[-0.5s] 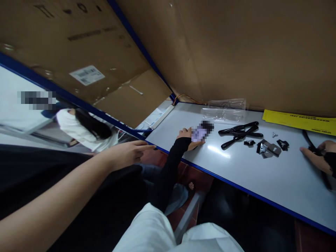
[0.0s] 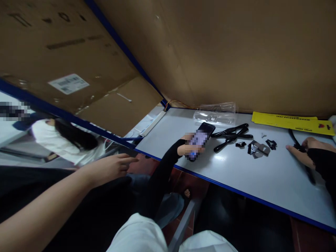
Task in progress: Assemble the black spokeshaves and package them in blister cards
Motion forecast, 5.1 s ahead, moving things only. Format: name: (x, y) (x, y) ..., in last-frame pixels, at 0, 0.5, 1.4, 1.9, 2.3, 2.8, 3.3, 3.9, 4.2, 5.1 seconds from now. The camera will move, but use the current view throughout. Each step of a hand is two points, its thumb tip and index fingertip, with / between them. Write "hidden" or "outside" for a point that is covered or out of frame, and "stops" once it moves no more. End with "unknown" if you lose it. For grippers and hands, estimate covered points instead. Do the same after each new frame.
black smartphone: (210, 135) (262, 128) (266, 142) (264, 144) (261, 143) (253, 135) (212, 142) (189, 146) stops
right hand: (287, 144)/(301, 149) (284, 144)/(297, 147) (282, 145)/(295, 147) (285, 130)/(291, 136) (291, 123)/(271, 130) (253, 147)/(256, 126) (253, 140)/(254, 128) (255, 140)/(257, 133) (262, 135)/(266, 133) (288, 151)/(295, 148)

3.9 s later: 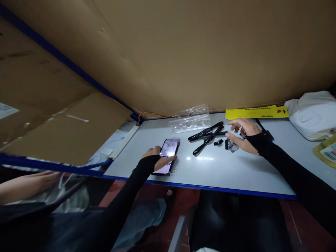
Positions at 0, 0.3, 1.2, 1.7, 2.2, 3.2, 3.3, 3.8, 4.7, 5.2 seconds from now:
black spokeshave: (266, 135) (266, 135) (265, 136) (264, 134) (259, 134) (222, 131) (222, 132) (222, 130) stops
left hand: (175, 155)/(162, 152) (175, 153)/(162, 151) (174, 153)/(162, 145) (176, 153)/(160, 138) (238, 129)/(233, 125) (230, 134)/(231, 140) stops
right hand: (226, 134)/(228, 127) (232, 127)/(236, 125) (260, 138)/(265, 134) (259, 137)/(265, 133) (255, 127)/(256, 133) (232, 134)/(230, 136) (235, 133)/(232, 140) (235, 136)/(232, 134) stops

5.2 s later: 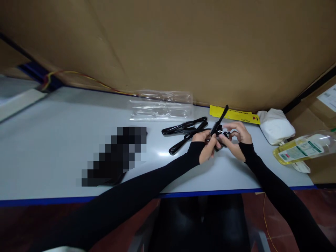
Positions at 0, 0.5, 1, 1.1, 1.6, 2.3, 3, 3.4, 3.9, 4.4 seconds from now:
black spokeshave: (216, 129) (218, 129) (219, 131) (218, 131) (218, 130) (218, 131) (217, 130) (215, 130) (230, 125) (212, 119)
left hand: (220, 134)/(218, 140) (221, 135)/(218, 142) (223, 136)/(219, 143) (222, 136)/(219, 142) (223, 136)/(219, 142) (222, 136)/(219, 142) (223, 136)/(220, 141) (220, 136)/(220, 140) (221, 135)/(222, 123) (206, 123)/(206, 124)
right hand: (223, 135)/(221, 134) (224, 136)/(223, 136) (224, 137)/(219, 135) (225, 136)/(219, 134) (223, 137)/(224, 126) (225, 137)/(223, 131) (220, 137)/(221, 130) (221, 137)/(220, 134) unknown

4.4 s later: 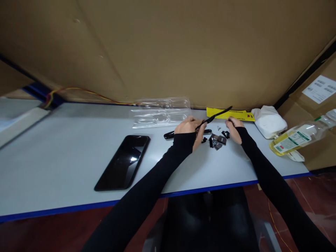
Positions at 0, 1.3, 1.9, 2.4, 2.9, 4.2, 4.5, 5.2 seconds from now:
black spokeshave: (209, 120) (189, 124) stops
black spokeshave: (171, 135) (171, 135) (171, 135) (171, 135) (195, 136) (193, 133) (200, 123) (220, 137)
clear plastic blister shell: (161, 115) (168, 111) (166, 114) (168, 115) (170, 118) stops
left hand: (204, 124)/(205, 125) (166, 118)/(161, 109) (156, 117)/(154, 114) unknown
right hand: (223, 123)/(226, 128) (220, 132)/(222, 133) (224, 132)/(225, 132) (223, 130)/(224, 129) (236, 121)/(235, 119) (224, 125)/(224, 123) (219, 135)/(217, 128) (222, 127)/(223, 127)

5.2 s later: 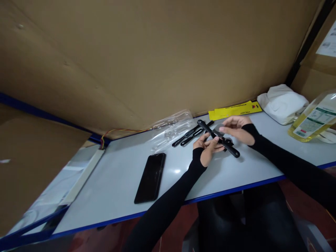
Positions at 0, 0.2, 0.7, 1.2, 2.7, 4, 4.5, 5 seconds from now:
black spokeshave: (218, 139) (217, 141) (211, 148) (211, 130) (209, 138) (211, 139) (217, 141) (216, 140)
flat steel blade: (219, 130) (216, 131) (217, 144) (222, 128) (212, 135) (214, 139) (215, 142) hidden
black blade clamp cap: hidden hidden hidden hidden (228, 129) (220, 132) (218, 139) (217, 139)
left hand: (219, 135)/(213, 133) (217, 133)/(220, 134) (223, 153)/(220, 136) (205, 129)/(210, 127) (213, 131)/(212, 137) (212, 134)/(211, 136) (215, 134)/(216, 139) (214, 134)/(215, 140)
right hand: (219, 128)/(223, 126) (216, 133)/(216, 131) (218, 145)/(217, 143) (219, 128)/(226, 127) (214, 136)/(209, 131) (217, 131)/(216, 128) (214, 135)/(215, 132) (216, 138)/(212, 132)

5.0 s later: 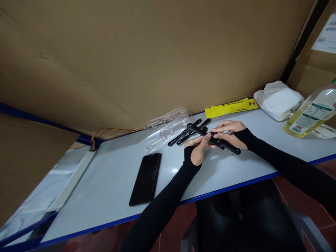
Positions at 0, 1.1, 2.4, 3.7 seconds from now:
left hand: (211, 133)/(212, 138) (209, 132)/(206, 134) (213, 136)/(212, 137) (216, 137)/(214, 139)
right hand: (214, 137)/(209, 130) (212, 134)/(210, 129) (215, 139)/(211, 139) (212, 146)/(219, 140)

